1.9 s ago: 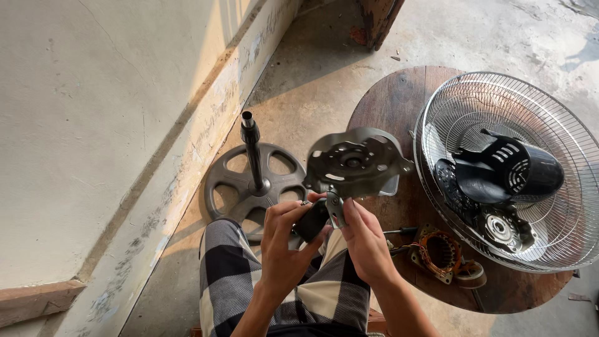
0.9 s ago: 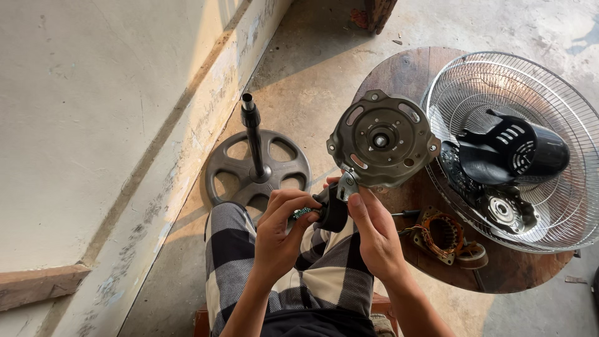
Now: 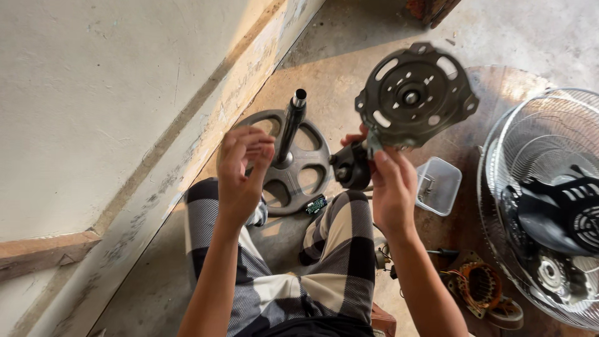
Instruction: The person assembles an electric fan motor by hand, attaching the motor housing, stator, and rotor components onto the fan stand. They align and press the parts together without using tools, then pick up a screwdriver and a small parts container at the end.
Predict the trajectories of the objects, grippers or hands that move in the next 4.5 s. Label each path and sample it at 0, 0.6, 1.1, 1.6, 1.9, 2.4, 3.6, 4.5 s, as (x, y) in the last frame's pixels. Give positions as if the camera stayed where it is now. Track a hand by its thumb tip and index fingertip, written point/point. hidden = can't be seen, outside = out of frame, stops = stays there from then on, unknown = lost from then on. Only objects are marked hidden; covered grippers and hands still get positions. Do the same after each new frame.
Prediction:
dark metal motor housing with neck bracket: (410, 101) (377, 33) (347, 31) (341, 29) (342, 34) (336, 35) (343, 48) (341, 42)
left hand: (271, 149)/(271, 144) (265, 64)/(302, 80) (279, 86)/(298, 102) (283, 87)/(301, 99) (287, 87)/(302, 98) (281, 87)/(295, 97) (285, 77)/(312, 94) (286, 79)/(311, 98)
right hand: (382, 153)/(364, 130) (352, 86)/(338, 69) (322, 73)/(312, 62) (318, 72)/(308, 61) (318, 72)/(309, 64) (316, 76)/(306, 68) (318, 74)/(309, 70) (327, 64)/(321, 58)

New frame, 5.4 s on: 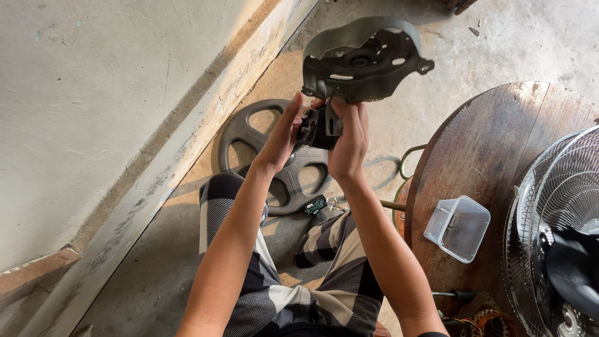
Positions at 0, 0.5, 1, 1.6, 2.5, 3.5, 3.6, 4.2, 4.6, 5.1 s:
dark metal motor housing with neck bracket: (360, 66) (326, 65) (375, 81) (398, 60) (351, 68) (328, 63) (328, 60) (325, 60) (317, 67) (318, 72)
left hand: (297, 98)/(326, 106) (302, 107)/(322, 111) (303, 111)/(327, 117) (299, 102)/(321, 124) (313, 132)/(317, 102) (310, 131)/(310, 108) (309, 129)/(309, 107) (316, 142)/(310, 110) (307, 138)/(303, 106) (310, 144)/(304, 108)
right hand: (342, 104)/(336, 98) (331, 103)/(321, 101) (353, 110)/(341, 107) (363, 94)/(352, 97) (333, 103)/(318, 97) (318, 145)/(331, 113) (313, 147)/(330, 115) (323, 142)/(329, 112) (317, 146)/(327, 115) (313, 148)/(324, 118)

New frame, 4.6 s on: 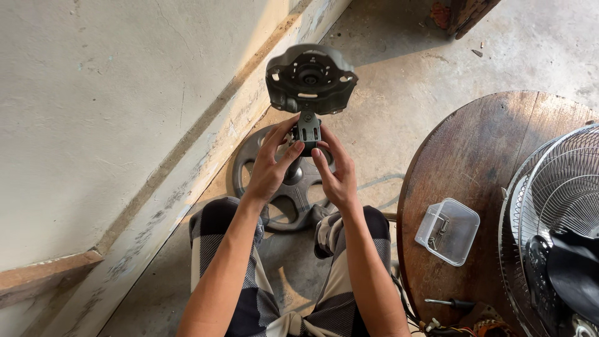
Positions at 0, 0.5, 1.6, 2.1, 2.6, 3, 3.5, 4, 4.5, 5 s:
left hand: (302, 144)/(299, 116) (306, 149)/(300, 117) (308, 156)/(301, 121) (297, 144)/(300, 117) (293, 144)/(291, 146) (294, 148)/(292, 145) (291, 144)/(292, 146) (291, 141)/(291, 143) (292, 133)/(292, 128) (292, 132)/(292, 130)
right hand: (314, 152)/(322, 124) (310, 154)/(320, 127) (314, 153)/(318, 130) (306, 159)/(314, 134) (315, 153)/(316, 149) (316, 152)/(317, 149) (316, 152)/(315, 148) (317, 150)/(317, 145) (319, 146)/(319, 132) (320, 147)/(318, 132)

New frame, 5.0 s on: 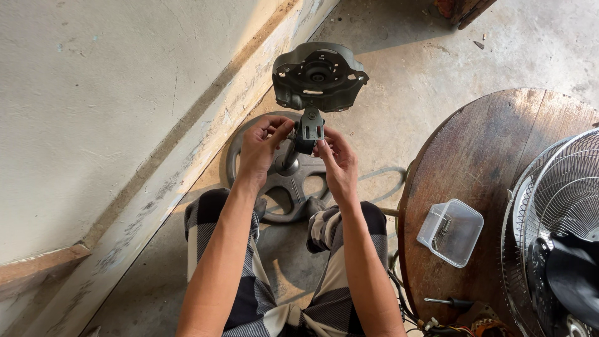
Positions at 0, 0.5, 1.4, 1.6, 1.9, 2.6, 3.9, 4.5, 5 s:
left hand: (291, 125)/(292, 123) (290, 125)/(293, 121) (296, 127)/(295, 122) (292, 124)/(294, 121) (286, 121)/(293, 115) (310, 147)/(301, 116) (307, 142)/(302, 118) (315, 154)/(303, 112) (296, 139)/(291, 122)
right hand: (320, 142)/(318, 126) (322, 143)/(320, 128) (320, 142)/(318, 129) (320, 142)/(318, 127) (330, 145)/(334, 124) (322, 156)/(329, 129) (318, 154)/(328, 129) (315, 154)/(321, 130) (321, 151)/(320, 135)

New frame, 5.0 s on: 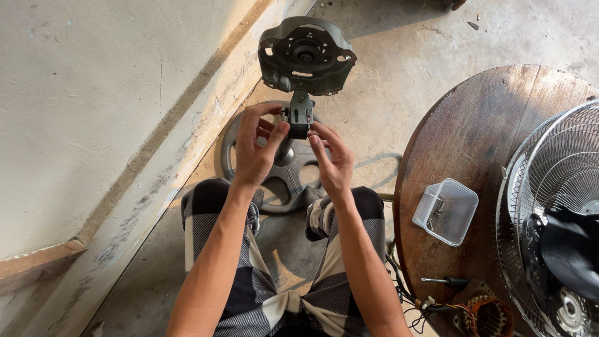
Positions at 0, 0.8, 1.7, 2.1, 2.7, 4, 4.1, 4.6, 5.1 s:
left hand: (286, 126)/(280, 110) (289, 127)/(283, 104) (293, 131)/(291, 105) (298, 134)/(296, 107) (292, 147)/(287, 113) (436, 312)/(447, 299) (443, 316)/(453, 304) outside/(487, 325) outside
right hand: (312, 138)/(311, 122) (318, 130)/(321, 112) (312, 133)/(314, 115) (307, 137)/(311, 119) (305, 146)/(313, 122) (452, 329)/(464, 315) (460, 335)/(472, 321) outside outside

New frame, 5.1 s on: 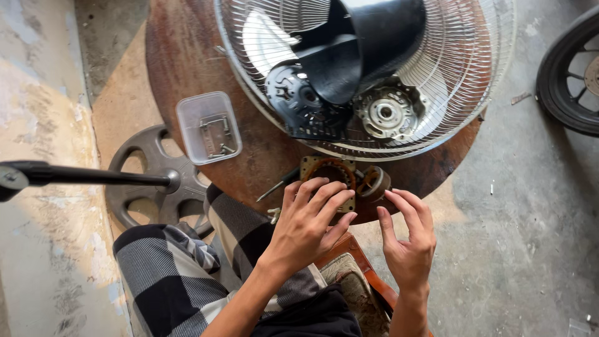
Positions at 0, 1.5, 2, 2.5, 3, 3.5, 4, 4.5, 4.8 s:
cylindrical rotor with steel shaft: (373, 183) (391, 199) (317, 222) (186, 237) (85, 267) (23, 272) (2, 242) outside outside
left hand: (353, 218)/(349, 190) (377, 217)/(389, 193) (303, 243)/(305, 215) (176, 263)/(156, 237) (92, 289)/(63, 273) (30, 295)/outside outside outside outside
right hand: (378, 210)/(388, 193) (383, 223)/(391, 215) (324, 245)/(331, 240) (223, 275)/(222, 258) (151, 304)/(146, 285) (90, 299)/(94, 286) (53, 249)/(56, 248) (12, 210)/(21, 216) outside/(2, 202)

